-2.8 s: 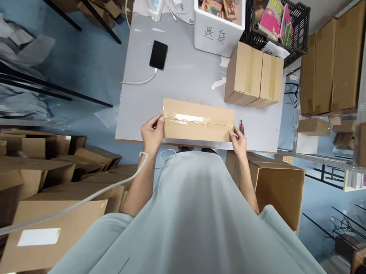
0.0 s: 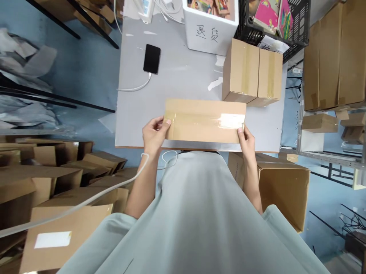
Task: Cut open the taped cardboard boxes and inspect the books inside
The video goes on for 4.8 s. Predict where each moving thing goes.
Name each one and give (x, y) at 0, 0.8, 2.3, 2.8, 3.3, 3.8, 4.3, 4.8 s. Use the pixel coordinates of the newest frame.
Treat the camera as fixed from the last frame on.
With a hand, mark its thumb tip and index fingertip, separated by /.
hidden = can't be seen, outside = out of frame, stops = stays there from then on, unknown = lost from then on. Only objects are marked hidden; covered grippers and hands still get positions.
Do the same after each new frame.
long taped cardboard box: (205, 121) (209, 128) (181, 127) (181, 127) (181, 127) (187, 125) (196, 124) (194, 124)
small taped cardboard box: (241, 71) (241, 71) (241, 71) (244, 77) (258, 72) stops
small taped cardboard box: (269, 76) (269, 76) (269, 76) (270, 83) (287, 78) stops
red and black utility knife: (241, 131) (241, 131) (241, 131) (241, 131) (241, 131) (237, 130) (220, 105) (164, 122)
left hand: (171, 120)/(166, 118) (171, 123)/(171, 121) (217, 96)/(203, 79) unknown
right hand: (235, 128)/(232, 122) (245, 131)/(239, 129) (254, 109)/(262, 110) (268, 96)/(273, 97) unknown

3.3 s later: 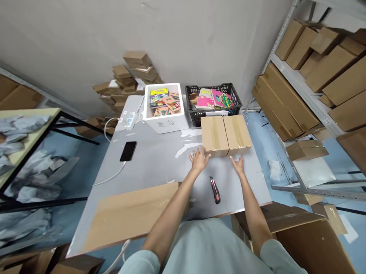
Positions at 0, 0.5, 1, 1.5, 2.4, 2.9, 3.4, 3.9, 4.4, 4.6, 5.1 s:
long taped cardboard box: (136, 215) (144, 210) (154, 205) (145, 210) (148, 209) (153, 205) (139, 207) (157, 190) (164, 208) (152, 215) (153, 218)
red and black utility knife: (215, 190) (213, 190) (160, 187) (109, 224) (134, 218) (191, 199) (207, 190) (201, 194) (188, 211) (178, 221) (119, 251)
left hand: (209, 155)/(203, 147) (155, 195)/(143, 181) (105, 226)/(113, 202) (99, 237)/(118, 206) (93, 237)/(117, 206) (105, 230)/(116, 205) (92, 225)/(90, 216) (106, 224)/(114, 209) (123, 213)/(136, 200) (109, 220)/(121, 209) (114, 225)/(123, 211)

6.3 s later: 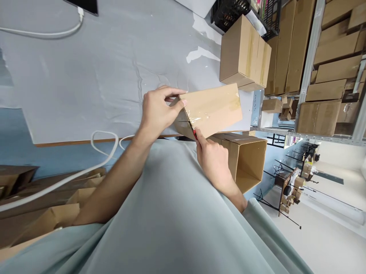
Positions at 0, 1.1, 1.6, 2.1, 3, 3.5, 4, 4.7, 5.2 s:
long taped cardboard box: (209, 111) (214, 99) (210, 100) (207, 101) (206, 105) (205, 107) (184, 98) (189, 106) (192, 104)
red and black utility knife: (195, 133) (237, 114) (234, 108) (234, 114) (236, 124) (231, 121) (228, 115) (220, 102) (183, 107)
left hand: (184, 102)/(187, 95) (229, 104)/(232, 99) (230, 106)/(230, 100) (233, 108)/(232, 101) (235, 112)/(233, 106) (230, 110)/(232, 103) (171, 103)/(176, 82) (172, 117)/(158, 90) (173, 116)/(161, 90)
right hand: (202, 147)/(196, 130) (239, 116)/(233, 111) (234, 111)/(230, 103) unknown

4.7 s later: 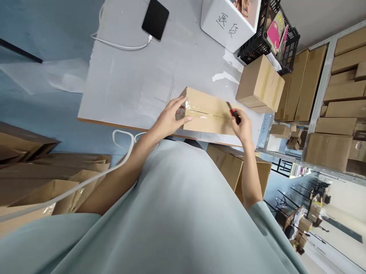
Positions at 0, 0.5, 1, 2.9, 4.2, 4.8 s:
long taped cardboard box: (207, 113) (210, 111) (212, 111) (220, 123) (223, 119) (224, 120)
red and black utility knife: (234, 114) (202, 112) (207, 113) (253, 121) (214, 125) (212, 129)
left hand: (191, 119)/(187, 96) (192, 118)/(189, 96) (192, 115)/(186, 96) (193, 118)/(187, 106) (210, 107)/(211, 102) (211, 106)/(211, 103)
right hand: (233, 117)/(231, 111) (200, 112)/(199, 111) (216, 113)/(211, 115) (251, 121)/(249, 126) (213, 127)/(209, 126) (214, 132)/(212, 133)

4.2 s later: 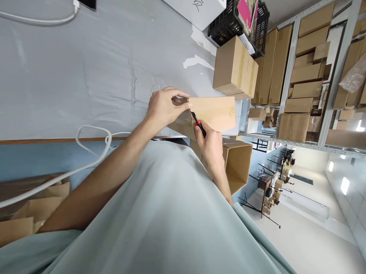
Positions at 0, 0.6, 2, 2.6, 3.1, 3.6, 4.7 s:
long taped cardboard box: (206, 116) (208, 117) (209, 117) (209, 114) (210, 112) (212, 111) (214, 115)
red and black utility knife: (198, 124) (196, 128) (202, 141) (235, 131) (237, 121) (231, 117) (230, 122)
left hand: (190, 105)/(190, 99) (192, 104)/(191, 100) (190, 105)/(193, 101) (196, 95)/(195, 87) (227, 118)/(228, 115) (225, 118)/(225, 114) (224, 122)/(226, 119)
right hand: (198, 126)/(193, 126) (200, 131)/(197, 131) (203, 141)/(200, 140) (234, 126)/(231, 126) (235, 121)/(229, 119) (231, 118)/(226, 115) (230, 124)/(225, 125)

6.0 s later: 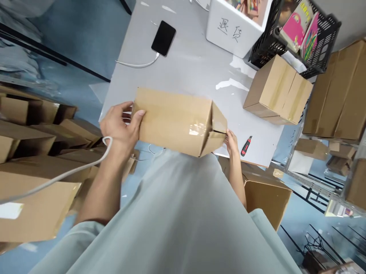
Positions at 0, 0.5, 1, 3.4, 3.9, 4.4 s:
long taped cardboard box: (178, 123) (193, 118) (187, 114) (197, 127) stops
yellow book: hidden hidden hidden hidden (202, 111) (150, 100)
white packing paper: hidden hidden (220, 116) (205, 136) (208, 129) hidden
left hand: (146, 110)/(133, 103) (171, 98)/(174, 106) (188, 129)/(193, 115) unknown
right hand: (228, 127)/(225, 130) (236, 131)/(237, 132) (232, 125)/(241, 115) (212, 133)/(207, 130) (219, 133)/(216, 133) unknown

